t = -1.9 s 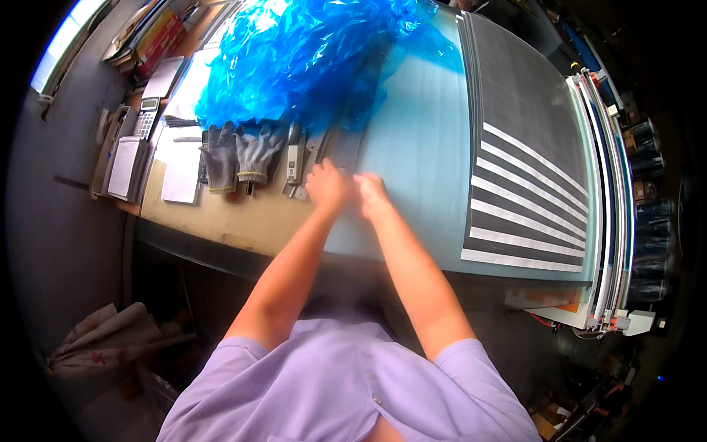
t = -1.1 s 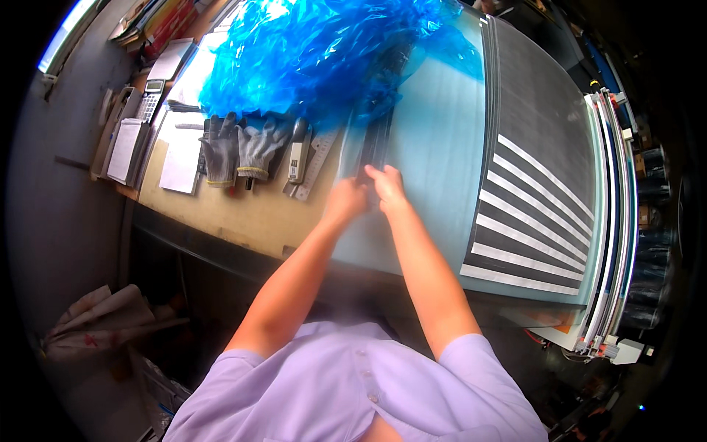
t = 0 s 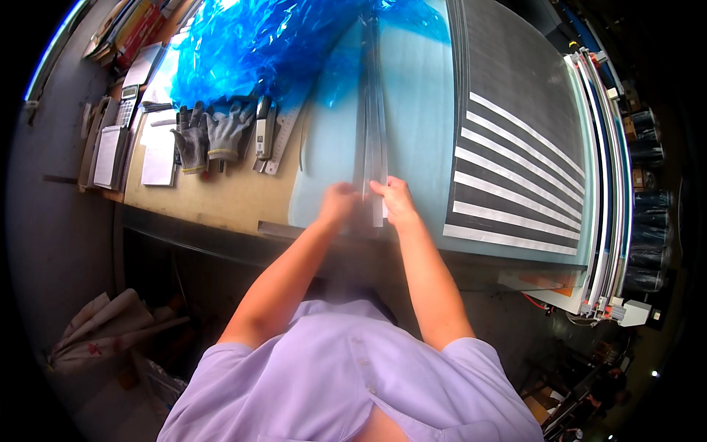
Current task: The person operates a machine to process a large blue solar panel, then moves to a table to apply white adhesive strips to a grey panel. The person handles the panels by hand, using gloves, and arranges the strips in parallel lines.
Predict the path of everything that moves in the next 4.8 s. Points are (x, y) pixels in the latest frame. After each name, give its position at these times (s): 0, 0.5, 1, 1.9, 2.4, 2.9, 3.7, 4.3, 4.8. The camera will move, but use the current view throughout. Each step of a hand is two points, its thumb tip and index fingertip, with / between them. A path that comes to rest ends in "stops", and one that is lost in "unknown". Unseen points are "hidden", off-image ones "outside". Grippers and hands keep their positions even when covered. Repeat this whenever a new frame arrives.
bundle of long grey strips: (372, 133) (373, 133) (375, 134) (378, 141) (371, 143) (369, 145) (369, 142) (383, 143) (385, 164)
thin narrow grey strip: (304, 133) (304, 133) (304, 133) (304, 133) (304, 133) (304, 133) (304, 133) (309, 118) (369, 175)
left hand: (358, 194)/(353, 189) (365, 200)/(363, 203) (371, 207)/(374, 209) (372, 218)/(371, 215) (373, 221)/(376, 217) (370, 227)/(366, 219) (371, 222)/(376, 229) (313, 156)/(301, 159) (385, 286)/(379, 291)
right hand: (369, 182)/(377, 178) (375, 184)/(373, 189) (397, 186)/(380, 198) (389, 184)/(391, 192) (394, 178)/(390, 189) (376, 187)/(374, 190) (364, 183)/(361, 180) (381, 190)/(372, 196) (395, 203)/(374, 209)

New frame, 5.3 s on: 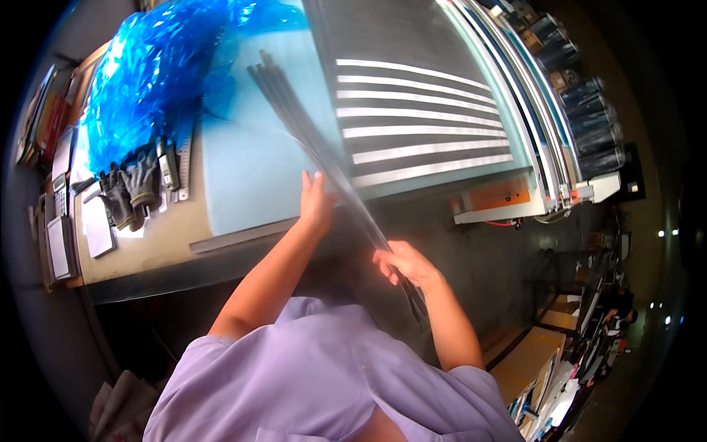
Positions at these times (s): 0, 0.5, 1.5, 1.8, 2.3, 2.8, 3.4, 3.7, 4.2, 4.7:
bundle of long grey strips: (335, 177) (454, 228) (543, 127) (527, 135) (514, 101) (521, 115) stops
grey adhesive strip: hidden hidden hidden hidden hidden hidden (506, 118) (505, 117) (507, 127) (530, 130)
left hand: (319, 172)/(309, 171) (401, 177)/(407, 173) (529, 108)/(519, 106) (485, 143)/(481, 136) (460, 181)/(459, 161) (449, 188)/(442, 168) (445, 186)/(439, 166) (446, 186)/(441, 166) (528, 163)/(524, 163) (540, 163)/(536, 169)
right hand: (378, 254)/(378, 261) (461, 285)/(458, 294) (534, 208)/(539, 199) (525, 202)/(529, 194) (508, 133)/(512, 129) (505, 177)/(510, 175) (520, 160)/(521, 163) (517, 160)/(517, 161) (533, 165)/(530, 165) (545, 159)/(538, 164)

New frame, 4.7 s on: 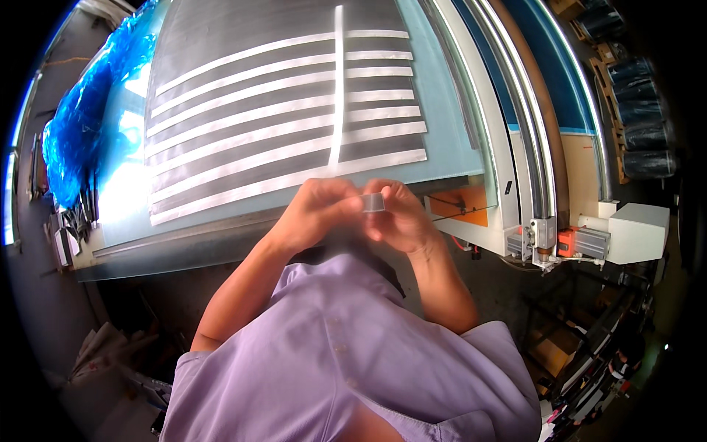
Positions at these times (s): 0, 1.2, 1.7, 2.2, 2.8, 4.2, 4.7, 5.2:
grey adhesive strip: (339, 116) (351, 116) (360, 117) (360, 115) (359, 117) (455, 71) (444, 123) (241, 188)
clear backing film strip: hidden hidden hidden hidden hidden (367, 104) (150, 133) (108, 192)
left hand: (361, 202)/(358, 215) (357, 196)/(353, 217) (354, 195)/(351, 210) (357, 209)/(353, 222) (363, 225)/(360, 229) (382, 135)/(383, 131) (101, 156)/(96, 158) (244, 200)/(246, 184)
right hand: (392, 188)/(366, 201) (375, 193)/(364, 199) (378, 191)/(362, 192) (375, 195)/(362, 206) (375, 205)/(365, 216) (411, 136)/(397, 119) (553, 183)/(548, 171) (346, 205)/(342, 200)

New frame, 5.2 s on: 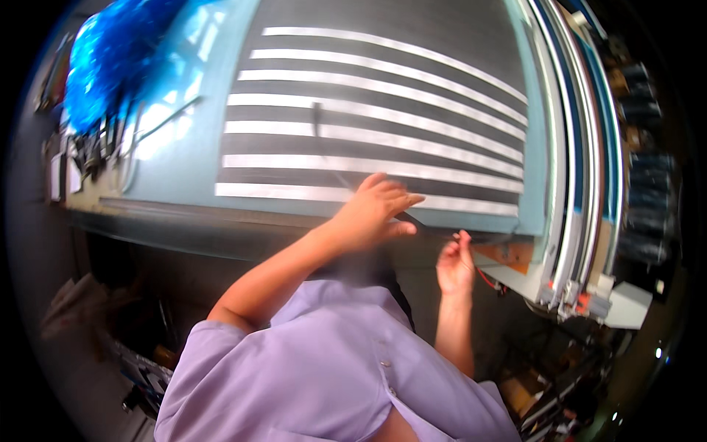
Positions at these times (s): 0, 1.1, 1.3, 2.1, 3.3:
grey adhesive strip: (351, 186) (435, 200) (447, 205) (460, 203) (430, 200)
left hand: (411, 217)/(420, 202) (489, 224)/(487, 222) (494, 218)/(490, 219) (495, 208)/(489, 212) (464, 203)/(453, 207)
right hand: (468, 240)/(463, 234) (508, 224)/(502, 224) (509, 219)/(506, 219) (515, 220)/(517, 213) (509, 219)/(513, 216)

